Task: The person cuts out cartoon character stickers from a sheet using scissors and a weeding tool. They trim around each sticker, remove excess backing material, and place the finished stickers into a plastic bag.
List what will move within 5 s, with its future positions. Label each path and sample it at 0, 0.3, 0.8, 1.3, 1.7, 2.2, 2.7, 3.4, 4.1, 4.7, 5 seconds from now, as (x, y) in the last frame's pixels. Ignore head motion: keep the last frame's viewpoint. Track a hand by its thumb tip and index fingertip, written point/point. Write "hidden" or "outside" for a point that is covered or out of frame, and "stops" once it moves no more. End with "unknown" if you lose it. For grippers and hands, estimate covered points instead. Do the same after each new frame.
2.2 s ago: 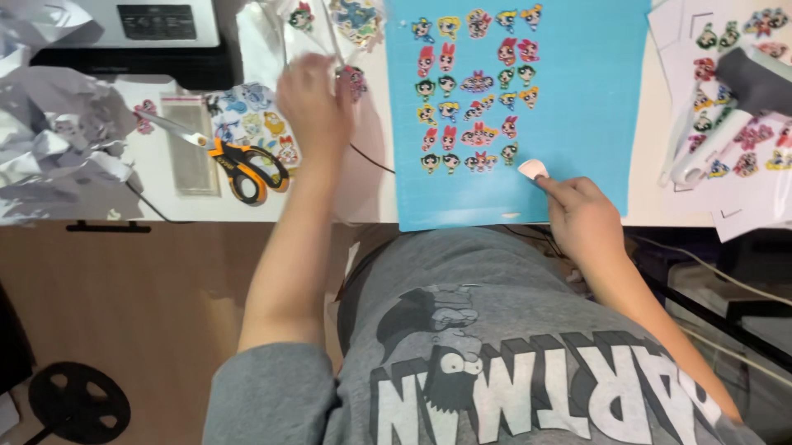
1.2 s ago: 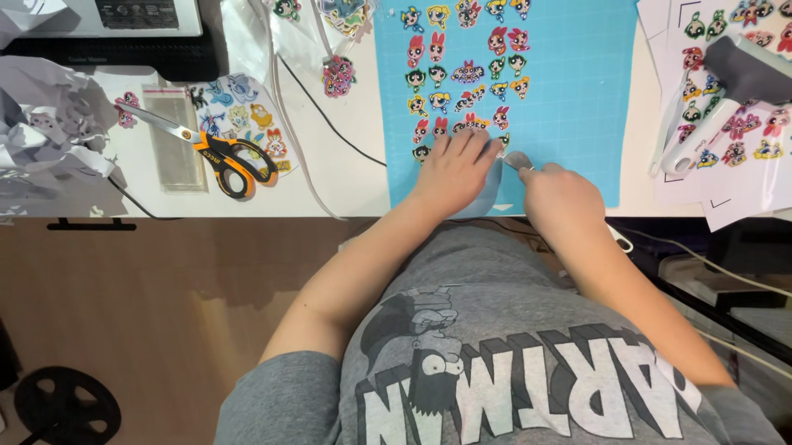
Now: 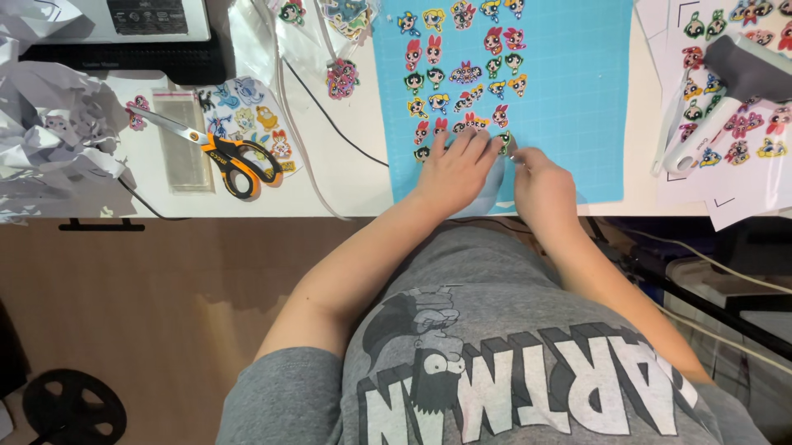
white-handled craft spatula: (515, 151) (507, 154) (503, 163) (518, 166) (508, 166) (525, 142) (523, 141) (522, 139) (521, 136) (510, 125) (510, 120)
green Buttercup sticker: (506, 145) (499, 150) (336, 61) (310, 34) (290, 14) stops
left hand: (486, 154)/(497, 141) (499, 160)/(488, 150) (338, 62)/(332, 49) (275, 20)/(267, 2) (452, 157)/(461, 148) (495, 147)/(498, 111) (445, 107)/(458, 87) (452, 116)/(474, 96) (485, 135)/(498, 116) (485, 134)/(499, 114) (490, 140)/(501, 117)
right hand: (525, 167)/(517, 157) (513, 173)/(511, 162) (520, 182)/(512, 168) (532, 188)/(526, 171) (526, 180)/(515, 169) (545, 160)/(525, 149) (549, 158)/(519, 143) (546, 154)/(535, 162) (539, 154)/(535, 162) (526, 147)/(512, 137) (521, 142)/(507, 128)

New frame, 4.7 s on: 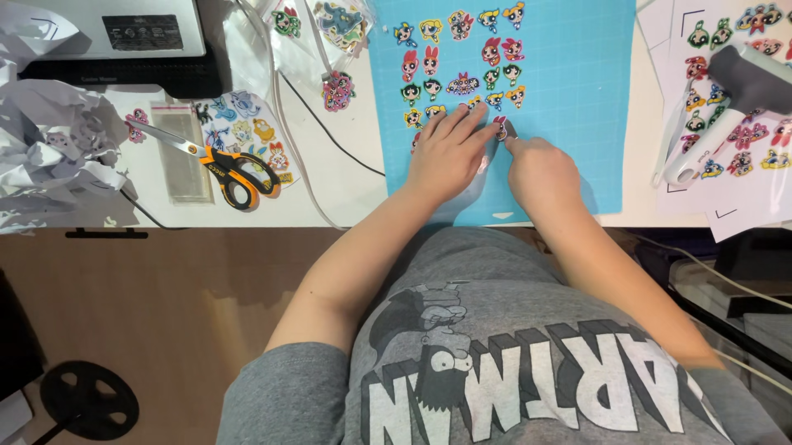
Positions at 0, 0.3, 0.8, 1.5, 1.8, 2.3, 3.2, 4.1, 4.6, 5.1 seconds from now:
white-handled craft spatula: (510, 133) (510, 129) (490, 157) (522, 172) (559, 154) (546, 124) (537, 106) (549, 125) (570, 119) (543, 101)
pink Blossom sticker: (500, 126) (499, 118) (482, 140) (282, 19) (284, 18) (284, 18) (284, 18) hidden hidden hidden
blonde Bubbles sticker: (516, 96) (516, 96) (516, 96) (516, 96) (516, 96) (516, 96) (516, 96) (298, 28) (286, 13) (286, 13)
left hand: (484, 143)/(498, 124) (488, 149)/(500, 127) (485, 146)/(483, 132) (281, 36)/(272, 13) (328, 42)/(330, 26) (505, 136)/(519, 99) (503, 138)/(516, 96) (308, 18)/(314, 14) (303, 45)/(303, 33) (483, 115)/(509, 82)
right hand: (526, 156)/(512, 145) (520, 151)/(507, 137) (505, 175)/(492, 165) (538, 194)/(528, 177) (577, 177)/(561, 156) (566, 149)/(545, 135) (549, 133)/(535, 119) (565, 154)/(551, 131) (586, 145)/(570, 121) (569, 122)/(546, 108)

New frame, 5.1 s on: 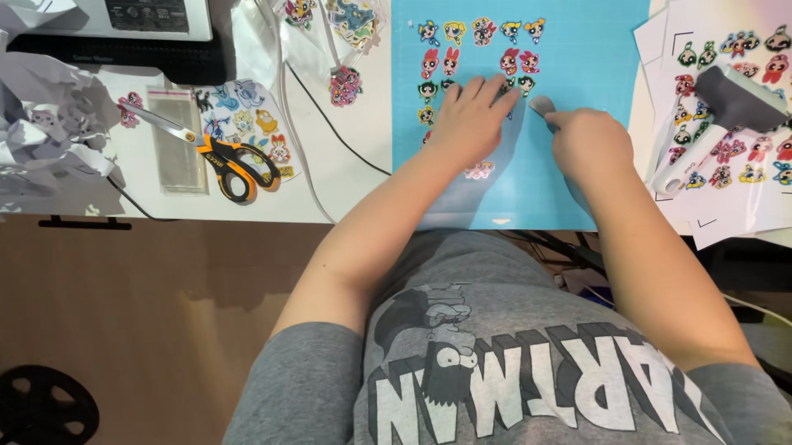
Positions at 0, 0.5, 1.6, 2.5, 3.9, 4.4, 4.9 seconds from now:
white-handled craft spatula: (546, 111) (542, 104) (521, 116) (486, 154) (524, 131) (520, 116) (493, 122)
green Buttercup sticker: (526, 85) (526, 85) (504, 101) (307, 5) (296, 8) stops
blonde Bubbles sticker: (509, 110) (509, 110) (509, 110) (509, 110) (509, 110) (509, 110) (482, 113)
left hand: (488, 121)/(515, 90) (508, 118)/(525, 75) (501, 109)/(498, 99) (293, 20)/outside (496, 130)/(505, 103) (495, 135)/(507, 102) (450, 101)/(450, 95)
right hand: (570, 132)/(547, 117) (567, 134)/(548, 135) (535, 138)/(520, 130) (505, 176)/(489, 161) (544, 156)/(523, 138) (532, 140)/(517, 125) (506, 144)/(494, 135)

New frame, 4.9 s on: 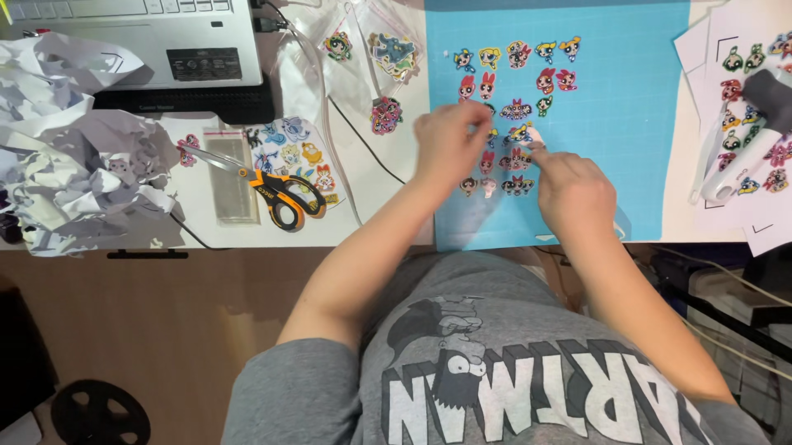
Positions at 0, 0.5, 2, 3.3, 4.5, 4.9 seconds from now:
white-handled craft spatula: (533, 142) (498, 162) (536, 166) (497, 206) (490, 196) (506, 202)
blonde Bubbles sticker: (522, 135) (489, 158) (336, 48) stops
green Buttercup sticker: (489, 187) (489, 187) (489, 187) (489, 187) (475, 182) (328, 49)
left hand: (488, 124)/(489, 118) (486, 161)/(484, 144) (323, 55)/(322, 39) (468, 201)/(478, 177) (470, 181)/(467, 183) (328, 55)/(325, 44)
right hand: (548, 163)/(535, 155) (511, 180)/(500, 170) (549, 188)/(541, 172) (502, 240)/(501, 225) (502, 213)/(493, 206) (519, 230)/(507, 208)

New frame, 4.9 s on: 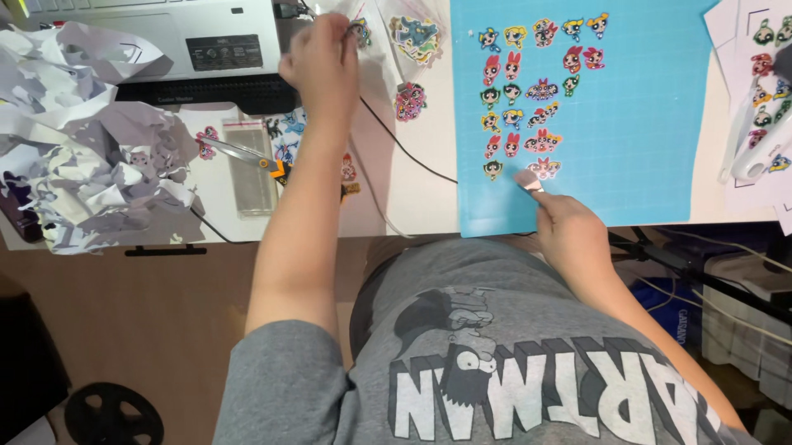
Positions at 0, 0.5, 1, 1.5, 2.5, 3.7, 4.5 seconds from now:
white-handled craft spatula: (532, 185) (525, 191) (516, 192) (523, 169) (518, 164) (507, 197) (543, 179)
green Buttercup sticker: (493, 169) (493, 169) (493, 169) (493, 169) (493, 169) (421, 112) (361, 55)
left hand: (350, 39)/(348, 27) (371, 64)/(368, 46) (476, 186)/(485, 166) (477, 188)/(484, 168) (478, 187)/(485, 168) (418, 121)/(421, 112) (414, 108)/(418, 97)
right hand: (547, 213)/(533, 192) (546, 214)/(531, 196) (535, 214)/(521, 202) (553, 173)/(542, 181) (549, 163)/(544, 170) (529, 203)/(525, 204) (571, 199)/(552, 181)

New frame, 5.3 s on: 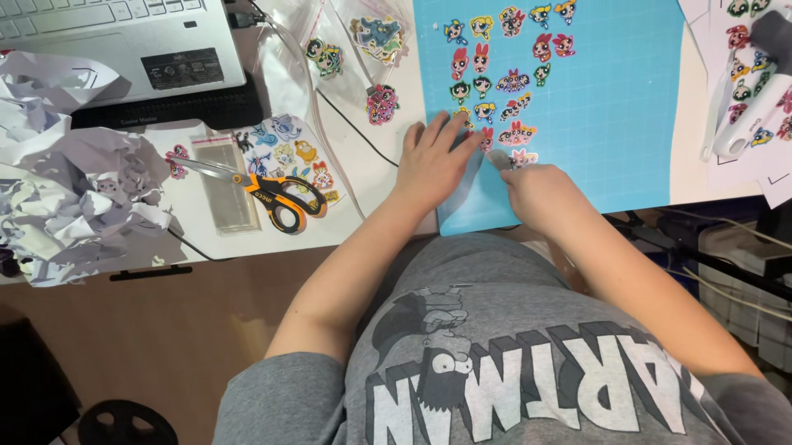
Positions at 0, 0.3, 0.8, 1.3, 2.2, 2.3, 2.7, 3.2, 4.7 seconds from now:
white-handled craft spatula: (501, 163) (500, 162) (500, 166) (493, 156) (490, 163) (489, 165) (497, 166) (487, 167) (470, 153)
pink Blossom sticker: (488, 138) (488, 138) (488, 138) (488, 138) (482, 152) (481, 153) (330, 54) (315, 54) (315, 54)
left hand: (466, 149)/(480, 135) (466, 147)/(481, 134) (467, 146)/(483, 131) (465, 148)/(481, 133) (479, 155)/(473, 150) (477, 154)/(473, 151) (326, 60)/(331, 56) (334, 81)/(332, 75) (446, 157)/(459, 140)
right hand: (512, 184)/(505, 177) (509, 182)/(504, 178) (512, 181)/(506, 178) (504, 171)/(496, 166) (493, 181)/(489, 174) (493, 184)/(487, 177) (510, 190)/(501, 178) (500, 193)/(492, 177) (473, 170)/(469, 165)

